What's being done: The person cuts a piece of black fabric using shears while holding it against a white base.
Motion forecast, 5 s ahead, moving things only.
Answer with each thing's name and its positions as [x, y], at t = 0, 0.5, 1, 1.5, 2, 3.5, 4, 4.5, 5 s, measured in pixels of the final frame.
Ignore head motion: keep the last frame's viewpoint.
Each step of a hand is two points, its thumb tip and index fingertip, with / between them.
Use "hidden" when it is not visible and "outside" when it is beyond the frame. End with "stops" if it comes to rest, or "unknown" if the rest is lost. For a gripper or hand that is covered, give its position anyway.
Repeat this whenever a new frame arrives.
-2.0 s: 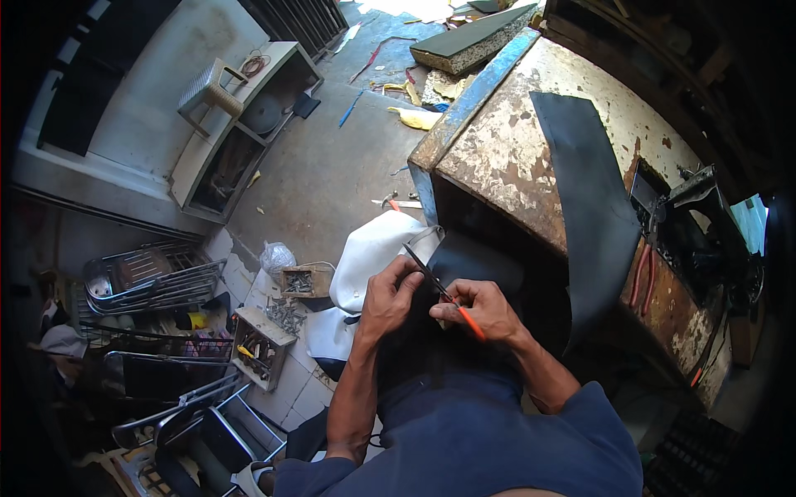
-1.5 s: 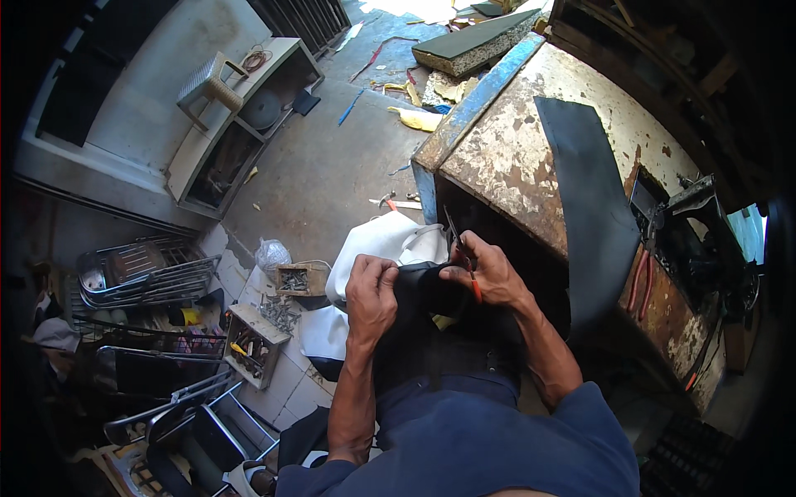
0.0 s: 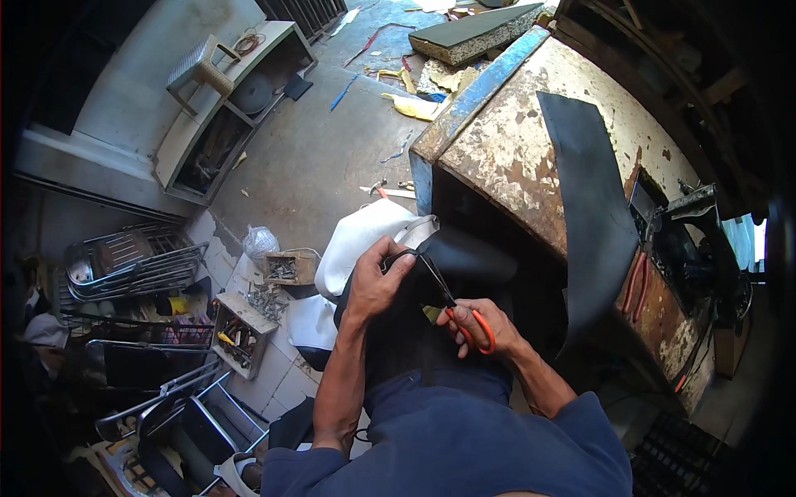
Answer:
orange-handled shears: [451, 304] [465, 266] [463, 252] [461, 294] [442, 308] [453, 253] [445, 303] [436, 303] [428, 280]
left hand: [412, 256]/[401, 262] [424, 280]/[416, 281] [419, 274]/[405, 261] [414, 265]/[410, 254] [408, 263]/[406, 253] [392, 260]/[395, 252] [396, 253]/[399, 253] [391, 253]/[395, 256] [405, 268]/[410, 269]
right hand: [452, 306]/[442, 323] [443, 282]/[454, 266] [439, 275]/[457, 258] [444, 307]/[457, 286] [437, 308]/[429, 321] [437, 274]/[451, 251] [435, 305]/[433, 313] [435, 304]/[428, 324] [426, 284]/[421, 302]

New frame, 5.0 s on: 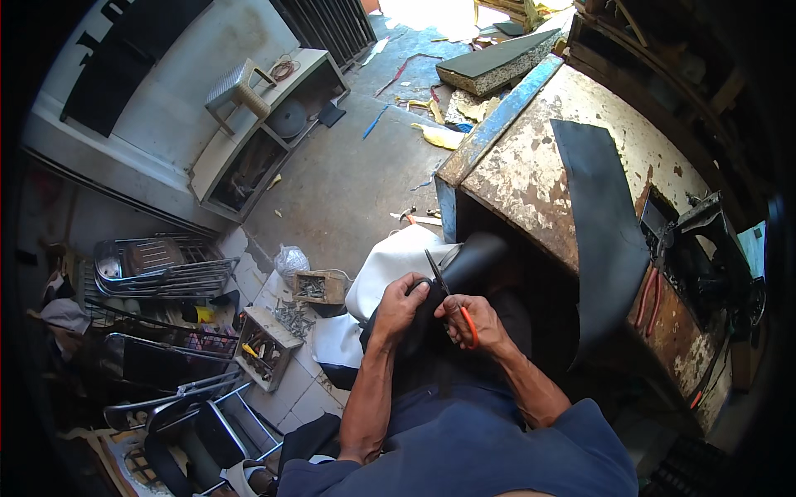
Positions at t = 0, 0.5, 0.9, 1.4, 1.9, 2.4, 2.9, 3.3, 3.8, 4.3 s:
orange-handled shears: [448, 296] [467, 271] [491, 252] [460, 313] [447, 308] [469, 300] [590, 297] [544, 324] [515, 358] [507, 353]
black fabric with white backing: [419, 288] [423, 290] [426, 287] [424, 286] [420, 287] [420, 319] [474, 319] [470, 325] [460, 324] [461, 321]
left hand: [427, 285]/[432, 286] [419, 278]/[416, 270] [425, 279]/[425, 281] [425, 271]/[427, 275] [421, 271]/[423, 275] [424, 313]/[426, 310] [489, 291]/[493, 285] [493, 299]/[497, 303] [483, 297]/[482, 308] [483, 296]/[480, 308]
right hand: [446, 298]/[442, 317] [449, 286]/[460, 269] [461, 274]/[480, 249] [454, 317]/[451, 330] [442, 304]/[439, 323] [442, 328]/[449, 295] [541, 311]/[559, 300] [533, 342]/[551, 317] [505, 366]/[506, 354] [506, 360]/[493, 364]

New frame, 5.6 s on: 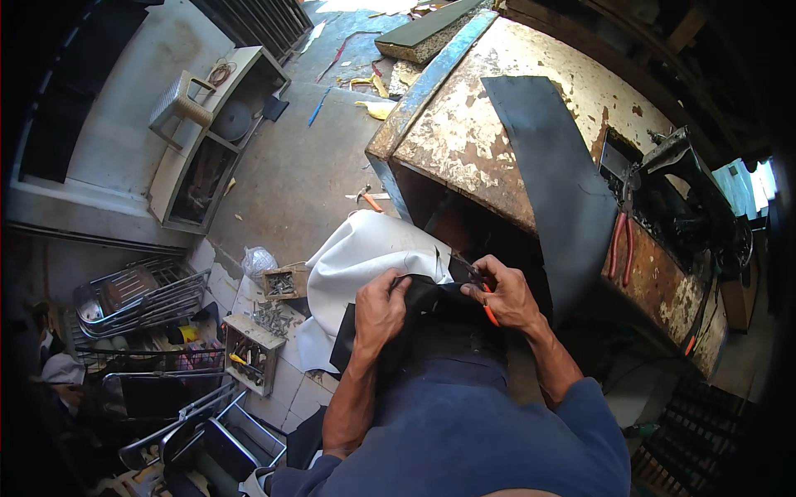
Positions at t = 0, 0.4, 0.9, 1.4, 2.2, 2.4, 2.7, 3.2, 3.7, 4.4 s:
orange-handled shears: [479, 278] [500, 254] [480, 315] [473, 327] [461, 328] [474, 313] [493, 285] [490, 263] [459, 324] [457, 321]
black fabric with white backing: [413, 293] [422, 287] [415, 284] [415, 283] [420, 297] [426, 307] [413, 307] [429, 296] [421, 294] [423, 301]
left hand: [405, 278]/[403, 277] [442, 293]/[431, 282] [438, 289]/[427, 278] [436, 289]/[426, 277] [447, 312]/[445, 300] [448, 315]/[443, 304] [416, 301]/[410, 291] [431, 287]/[426, 282] [420, 267]/[415, 273] [424, 271]/[419, 273]
right hand: [465, 288]/[477, 275] [483, 266]/[497, 249] [470, 329]/[479, 316] [469, 330]/[470, 345] [460, 330]/[459, 343] [461, 331]/[475, 321] [466, 297]/[484, 281] [464, 282]/[480, 264] [453, 339]/[455, 344] [468, 317]/[450, 348]

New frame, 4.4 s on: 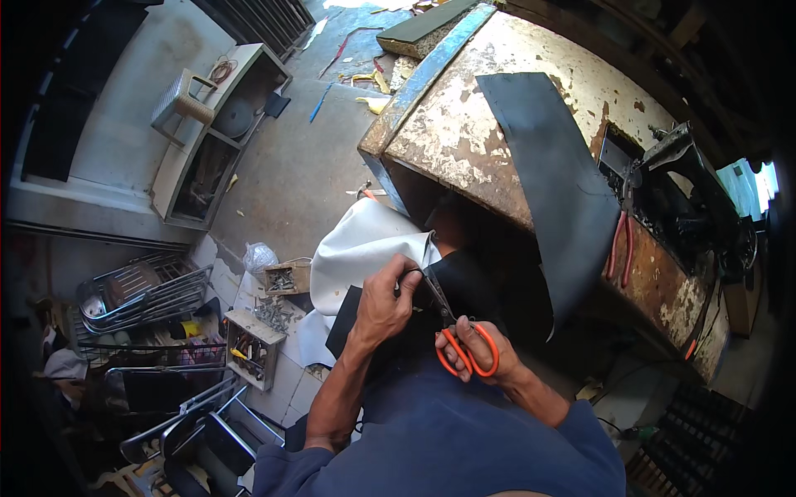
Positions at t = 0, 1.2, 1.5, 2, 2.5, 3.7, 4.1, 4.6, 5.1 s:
orange-handled shears: [449, 319] [463, 262] [474, 267] [443, 324] [434, 310] [429, 315] [428, 310] [425, 280] [443, 247]
black fabric with white backing: [415, 298] [396, 293] [403, 296] [396, 292] [402, 301] [384, 286] [381, 285] [394, 294] [385, 283]
left hand: [416, 269]/[411, 270] [383, 286]/[382, 281] [415, 297]/[403, 291] [389, 269]/[390, 273] [398, 277]/[396, 281] [377, 258]/[378, 258] [372, 253]/[375, 264] [392, 270]/[392, 278] [371, 258]/[377, 268]
right hand: [460, 316]/[442, 346] [438, 282]/[452, 262] [444, 277]/[461, 260] [436, 345]/[442, 325] [428, 321]/[430, 329] [419, 335]/[426, 314] [415, 322]/[421, 308] [411, 297]/[419, 288] [427, 259]/[447, 243]

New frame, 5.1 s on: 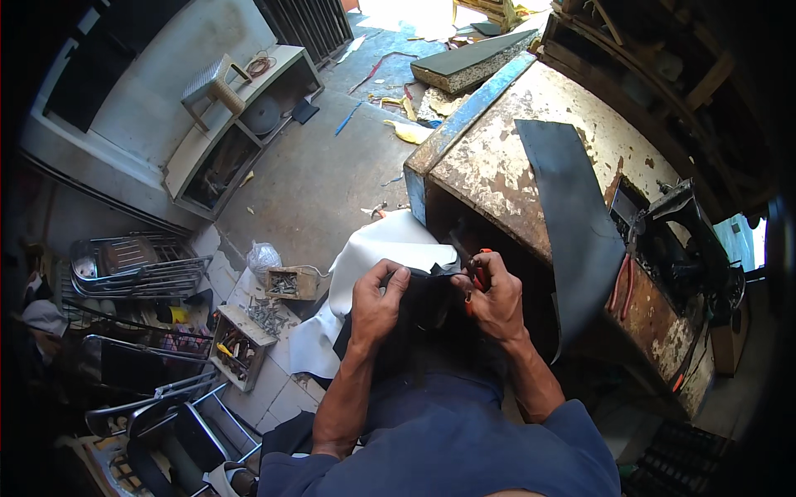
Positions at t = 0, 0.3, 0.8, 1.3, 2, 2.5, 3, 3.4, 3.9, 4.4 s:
orange-handled shears: [471, 267] [456, 306] [449, 311] [455, 295] [470, 269] [491, 254] [453, 315] [459, 294] [483, 267] [458, 314]
black fabric with white backing: [413, 293] [406, 291] [407, 293] [423, 305] [398, 294] [428, 291] [425, 291] [434, 301] [429, 287] [427, 292]
left hand: [404, 268]/[406, 279] [392, 255]/[398, 270] [401, 262]/[405, 277] [410, 280]/[412, 297] [379, 261]/[383, 273] [432, 269]/[430, 268] [428, 262]/[423, 264] [439, 277]/[437, 275] [426, 264]/[423, 264] [425, 257]/[421, 261]
right hand: [455, 276]/[476, 263] [444, 323]/[460, 306] [434, 320]/[446, 313] [433, 314]/[444, 304] [450, 276]/[469, 268] [476, 268]/[495, 256] [452, 319]/[439, 335] [468, 295]/[447, 318] [462, 277]/[479, 267] [457, 316]/[447, 338]

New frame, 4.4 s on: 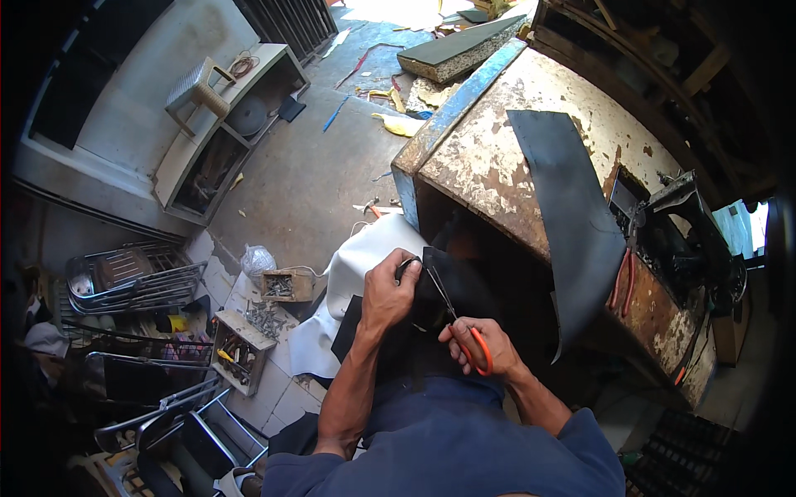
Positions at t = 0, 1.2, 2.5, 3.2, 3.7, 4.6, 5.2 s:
orange-handled shears: [454, 318] [438, 310] [462, 260] [451, 330] [442, 321] [486, 257] [448, 315]
black fabric with white backing: [420, 296] [412, 297] [408, 300] [414, 303] [413, 303] [398, 298] [398, 295]
left hand: [416, 261]/[413, 264] [396, 262]/[398, 267] [401, 283]/[399, 278] [411, 277]/[413, 277] [410, 281]/[407, 281] [388, 267]/[391, 271] [387, 259]/[390, 265]
right hand: [452, 320]/[444, 342] [439, 307]/[427, 330] [429, 275]/[445, 265] [446, 341]/[443, 345] [441, 325]/[430, 338] [484, 284]/[498, 268] [442, 331]/[441, 329]

